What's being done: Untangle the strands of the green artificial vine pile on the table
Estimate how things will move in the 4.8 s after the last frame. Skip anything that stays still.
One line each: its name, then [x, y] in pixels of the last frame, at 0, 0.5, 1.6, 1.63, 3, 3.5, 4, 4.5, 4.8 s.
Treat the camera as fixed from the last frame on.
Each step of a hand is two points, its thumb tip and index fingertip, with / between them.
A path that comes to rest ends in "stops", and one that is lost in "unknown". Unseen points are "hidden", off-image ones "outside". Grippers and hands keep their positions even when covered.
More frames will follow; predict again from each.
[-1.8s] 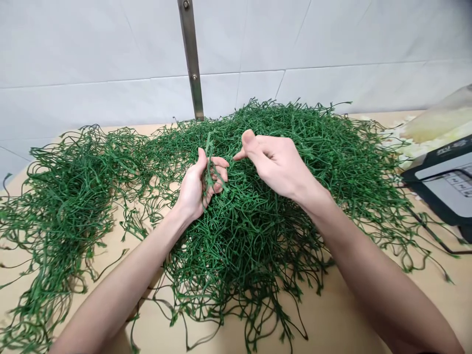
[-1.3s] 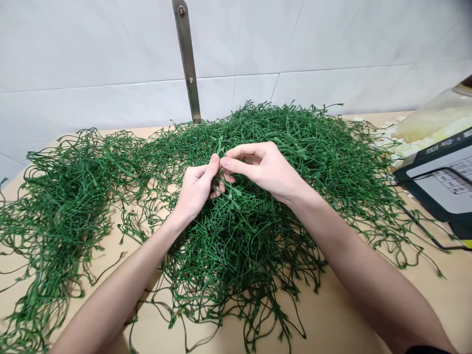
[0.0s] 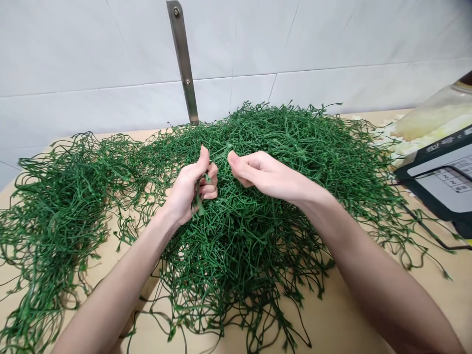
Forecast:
green artificial vine sprig: [206, 179] [223, 172] [225, 180] [225, 180] [222, 170] [221, 171] [217, 187] [214, 167] [220, 172]
left hand: [216, 145]/[209, 182] [241, 193]/[191, 188] [245, 210]/[191, 193] [244, 210]/[190, 194] [224, 163]/[231, 180] [232, 181]/[227, 172] [231, 168]/[219, 201] [224, 152]/[222, 170] [233, 179]/[197, 183]
right hand: [219, 167]/[247, 186] [216, 210]/[258, 176] [222, 220]/[261, 180] [222, 222]/[261, 181] [228, 166]/[243, 194] [231, 176]/[245, 193] [220, 169]/[245, 199] [205, 191]/[255, 178] [213, 207]/[253, 179]

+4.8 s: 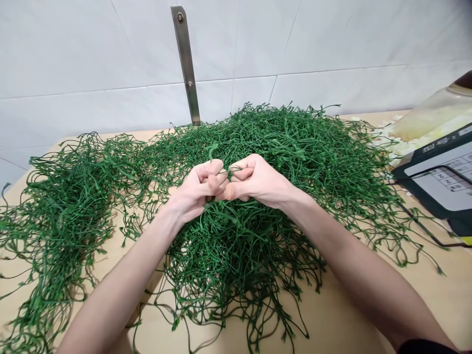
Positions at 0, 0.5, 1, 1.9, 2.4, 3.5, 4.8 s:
green artificial vine sprig: [222, 170] [220, 173] [183, 160] [200, 152] [203, 150] [225, 158] [224, 159]
left hand: [235, 176]/[201, 180] [246, 198]/[194, 186] [227, 166]/[181, 178] [211, 146]/[214, 142] [222, 149]/[220, 139] [234, 163]/[226, 162] [219, 170]/[220, 165]
right hand: [216, 202]/[254, 177] [216, 213]/[256, 180] [228, 171]/[280, 162] [230, 161]/[228, 164] [223, 154]/[226, 167] [228, 169]/[233, 160] [228, 167]/[233, 182]

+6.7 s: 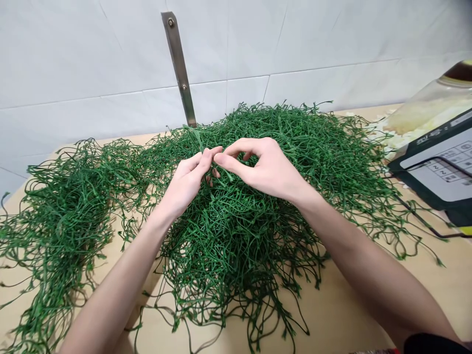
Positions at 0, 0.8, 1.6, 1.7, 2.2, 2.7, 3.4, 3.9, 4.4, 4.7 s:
green artificial vine sprig: [209, 157] [217, 158] [213, 159] [215, 159] [221, 164] [201, 165] [214, 160] [211, 161] [206, 163] [206, 158]
left hand: [216, 148]/[227, 156] [226, 158]/[213, 162] [227, 166]/[212, 165] [225, 165]/[213, 163] [225, 161]/[201, 192] [209, 142]/[219, 154] [224, 163]/[225, 164] [224, 163]/[222, 164] [222, 164]/[217, 162] [218, 162]/[206, 162]
right hand: [215, 158]/[220, 169] [220, 168]/[221, 170] [228, 164]/[220, 175] [226, 165]/[219, 175] [212, 167]/[239, 190] [221, 150]/[234, 170] [220, 143]/[222, 175] [216, 176]/[222, 183] [218, 165]/[214, 173] [212, 169]/[211, 166]

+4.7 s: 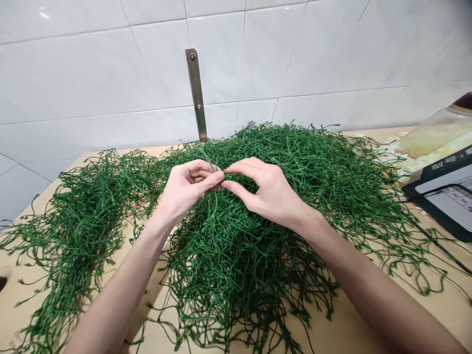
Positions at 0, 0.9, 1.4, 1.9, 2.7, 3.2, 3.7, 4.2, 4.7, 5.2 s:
green artificial vine sprig: [218, 174] [223, 174] [210, 173] [223, 170] [225, 175] [232, 169] [226, 181] [213, 169] [222, 175] [223, 175]
left hand: [231, 178]/[219, 177] [237, 181]/[224, 184] [219, 159]/[214, 167] [229, 169]/[228, 173] [229, 174]/[228, 180] [239, 178]/[233, 185] [245, 201]/[223, 188] [226, 169]/[224, 165] [231, 178]/[228, 171] [234, 182]/[227, 170]
right hand: [224, 185]/[222, 181] [221, 197]/[242, 202] [231, 172]/[247, 181] [220, 186]/[227, 186] [225, 193]/[232, 184] [228, 176]/[238, 199] [222, 205]/[253, 191] [236, 168]/[244, 184] [226, 192]/[228, 194] [229, 189]/[231, 190]

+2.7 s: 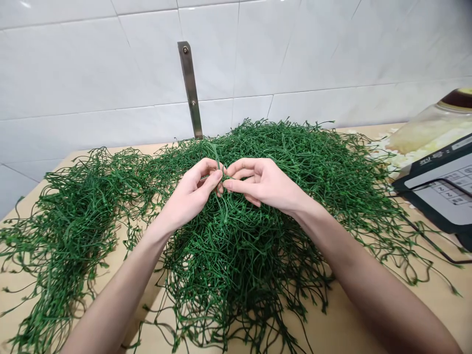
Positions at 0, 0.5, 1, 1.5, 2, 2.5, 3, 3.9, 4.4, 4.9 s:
green artificial vine sprig: [221, 174] [227, 168] [222, 180] [209, 168] [217, 174] [219, 173] [221, 176] [218, 178] [221, 191] [225, 179]
left hand: [225, 173]/[224, 179] [235, 177]/[229, 184] [241, 201]/[218, 187] [222, 168]/[219, 163] [227, 177]/[224, 170] [230, 181]/[222, 169] [227, 179]/[224, 168] [230, 185]/[231, 181] [239, 223]/[223, 196] [232, 173]/[237, 172]
right hand: [221, 192]/[228, 183] [224, 175]/[234, 198] [218, 205]/[249, 190] [231, 166]/[240, 183] [221, 191]/[224, 193] [225, 188]/[227, 189] [224, 194]/[225, 181] [221, 192]/[240, 201] [224, 228]/[251, 199] [214, 199]/[241, 199]

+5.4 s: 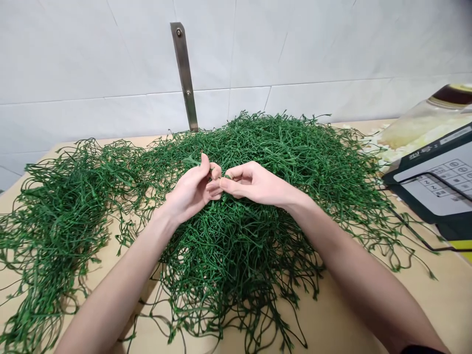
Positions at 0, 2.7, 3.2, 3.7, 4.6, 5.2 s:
branched green artificial vine strand: hidden hidden [89, 149] [99, 123] [164, 111] [167, 110]
left hand: [214, 149]/[214, 180] [156, 156]/[166, 153] [92, 148]/[99, 147] [105, 121]/[101, 115] [137, 148]/[131, 140] [159, 137]/[162, 144]

